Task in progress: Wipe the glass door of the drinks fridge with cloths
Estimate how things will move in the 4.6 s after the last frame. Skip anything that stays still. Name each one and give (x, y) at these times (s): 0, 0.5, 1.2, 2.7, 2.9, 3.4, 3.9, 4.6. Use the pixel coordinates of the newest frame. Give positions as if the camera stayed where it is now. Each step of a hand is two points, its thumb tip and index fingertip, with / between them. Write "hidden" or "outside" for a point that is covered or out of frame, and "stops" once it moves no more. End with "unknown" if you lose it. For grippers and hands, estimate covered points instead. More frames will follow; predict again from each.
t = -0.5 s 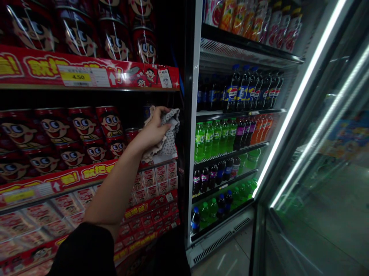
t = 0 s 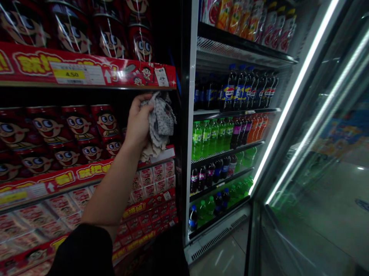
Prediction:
grey patterned cloth: (162, 119) (235, 158) (287, 229) (340, 214) (355, 246) outside hidden (345, 120)
left hand: (155, 107)/(151, 99) (238, 170)/(231, 155) (268, 225)/(275, 199) (313, 206)/(307, 187) (329, 236)/(308, 204) outside unknown

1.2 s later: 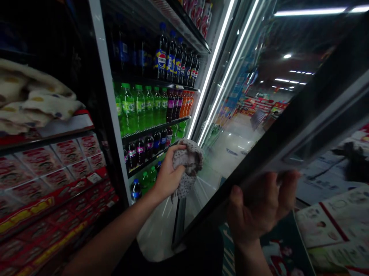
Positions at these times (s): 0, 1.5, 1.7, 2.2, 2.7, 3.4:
grey patterned cloth: (188, 165) (209, 148) (211, 159) (255, 143) (269, 129) (220, 100)
glass fridge door: (248, 130) (268, 121) (257, 120) (259, 108) (255, 112) (281, 119)
left hand: (180, 167)/(183, 148) (201, 148)/(199, 137) (204, 160)/(197, 145) (250, 137)/(250, 124) (270, 161)/(285, 127) (223, 100)/(224, 98)
right hand: (232, 186)/(273, 178) (244, 191)/(295, 188) (245, 190)/(293, 185) (252, 192)/(304, 191) (257, 194)/(303, 190) (258, 203)/(308, 203)

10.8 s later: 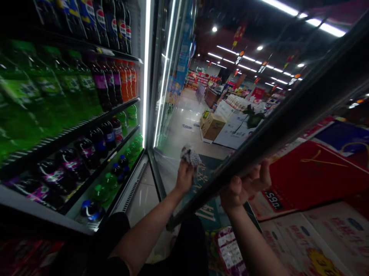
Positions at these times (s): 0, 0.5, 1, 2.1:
grey patterned cloth: (191, 157) (185, 181) (119, 213) outside
glass fridge door: hidden (220, 109) (189, 90) (77, 77)
left hand: (192, 163)/(194, 160) (189, 193)/(190, 184) (118, 228)/(121, 207) unknown

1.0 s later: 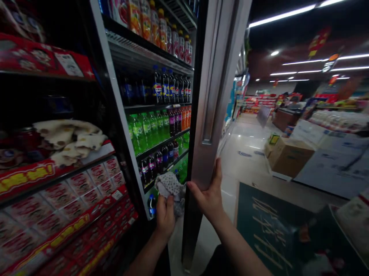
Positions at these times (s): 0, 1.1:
grey patterned cloth: (171, 189) (114, 209)
glass fridge door: (210, 119) (168, 120)
left hand: (170, 194)/(173, 190) (110, 215)/(114, 209)
right hand: (189, 181)/(218, 160) (132, 162)/(147, 145)

